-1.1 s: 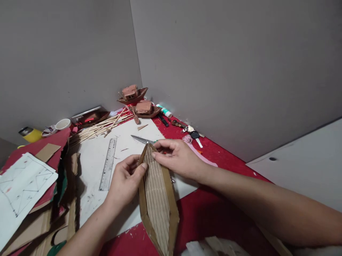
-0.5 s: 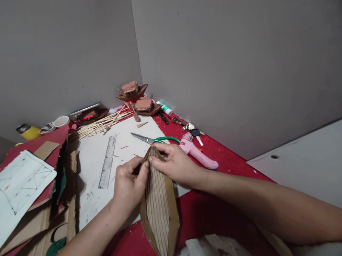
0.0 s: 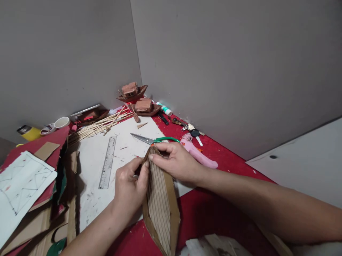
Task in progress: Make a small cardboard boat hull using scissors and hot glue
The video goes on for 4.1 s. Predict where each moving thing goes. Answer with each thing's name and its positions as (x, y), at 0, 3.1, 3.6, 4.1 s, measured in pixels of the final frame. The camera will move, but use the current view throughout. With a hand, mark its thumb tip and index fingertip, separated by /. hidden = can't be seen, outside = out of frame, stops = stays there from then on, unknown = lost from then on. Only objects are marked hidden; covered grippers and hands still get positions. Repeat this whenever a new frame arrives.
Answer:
cardboard boat hull: (161, 201) (155, 181) (152, 186) (152, 178)
left hand: (148, 164)/(151, 165) (138, 154)/(136, 151) (133, 153)/(132, 150) (133, 153)/(131, 149)

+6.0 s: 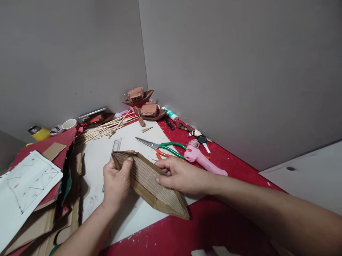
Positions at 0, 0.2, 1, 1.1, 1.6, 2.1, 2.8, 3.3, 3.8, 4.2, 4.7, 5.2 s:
cardboard boat hull: (152, 185) (151, 184) (152, 185) (151, 183) (152, 184) (152, 182) (152, 184) (150, 175) (151, 181) (167, 192) (169, 195) (171, 197)
right hand: (159, 185)/(154, 183) (159, 185)/(153, 183) (159, 184)/(155, 182) (159, 183)/(155, 181) (158, 184)/(154, 182) (160, 183)/(154, 180) (159, 185)/(154, 183) (156, 176)/(152, 174) (154, 183)/(151, 180) (153, 167)/(147, 169) (156, 170)/(149, 166) (157, 168)/(152, 166)

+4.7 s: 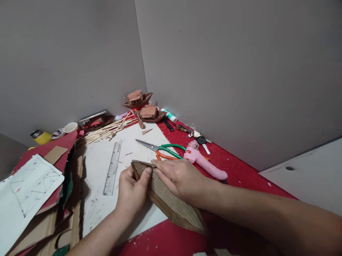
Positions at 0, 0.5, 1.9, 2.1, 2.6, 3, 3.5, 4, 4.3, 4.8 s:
cardboard boat hull: (169, 197) (171, 198) (163, 159) (133, 153) (113, 150) (135, 192) (133, 196) (125, 193) (125, 197) (128, 201)
left hand: (151, 167)/(152, 170) (152, 169)/(153, 175) (120, 158)/(122, 170) (100, 155)/(104, 170) (75, 158)/(83, 164) (119, 240)/(131, 228) (105, 243)/(120, 216) (139, 196)/(146, 185) (138, 202)/(149, 190) (150, 209)/(152, 210)
right hand: (156, 171)/(149, 168) (157, 169)/(152, 167) (159, 151)/(156, 164) (155, 153)/(157, 162) (163, 178)/(159, 183) (163, 176)/(159, 180) (159, 172)/(156, 173) (157, 163)/(154, 165) (157, 181)/(149, 180) (155, 205)/(159, 205)

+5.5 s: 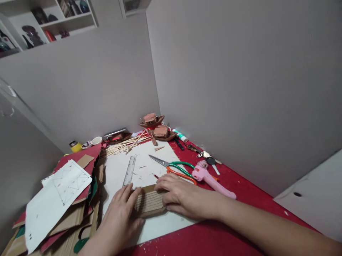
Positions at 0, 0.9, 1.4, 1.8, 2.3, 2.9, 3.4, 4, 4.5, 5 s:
cardboard boat hull: (149, 201) (148, 198) (155, 206) (151, 200) (147, 195) (147, 195) (149, 195) (149, 195) (150, 197) (152, 199)
left hand: (135, 218)/(141, 191) (141, 217)/(140, 192) (143, 224)/(143, 196) (138, 221)/(140, 194) (136, 220)/(137, 193) (135, 218)/(138, 194) (135, 218)/(138, 194) (135, 216)/(138, 195) (136, 222)/(141, 199) (138, 228)/(144, 203)
right hand: (164, 209)/(167, 210) (167, 195)/(155, 176) (170, 217)/(151, 186) (166, 204)/(151, 182) (164, 187)/(158, 184) (164, 186)/(162, 189) (170, 175)/(166, 177) (176, 159)/(174, 162) (164, 150)/(161, 148) (156, 155)/(155, 151)

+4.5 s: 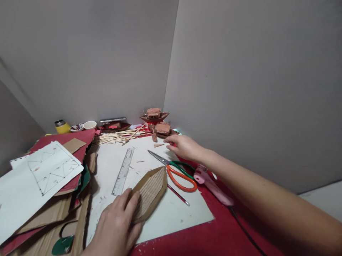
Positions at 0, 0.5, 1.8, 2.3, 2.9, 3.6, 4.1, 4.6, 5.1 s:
cardboard boat hull: (148, 193) (150, 196) (153, 197) (154, 197) (153, 197) (149, 204) (148, 199) (146, 194) (145, 190)
left hand: (130, 219)/(138, 194) (131, 226)/(141, 199) (132, 228)/(141, 200) (141, 230)/(141, 200) (141, 230)/(142, 201) (143, 232)/(137, 213) unknown
right hand: (168, 146)/(164, 144) (155, 150)/(154, 146) (130, 152)/(130, 149) (123, 143)/(125, 140) (127, 149)/(129, 148) (132, 175)/(130, 174) unknown

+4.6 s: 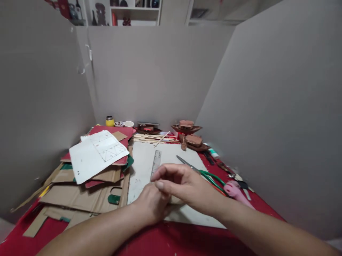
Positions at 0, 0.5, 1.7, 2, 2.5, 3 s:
cardboard boat hull: (179, 185) (178, 182) (172, 175) stops
pink hot glue gun: (237, 193) (237, 193) (270, 190) (280, 189) (258, 179) (238, 172)
right hand: (154, 188)/(153, 187) (207, 214)/(203, 217) (272, 196)/(272, 187) (283, 196)/(281, 194) (259, 185)/(257, 182) (238, 171)/(237, 175)

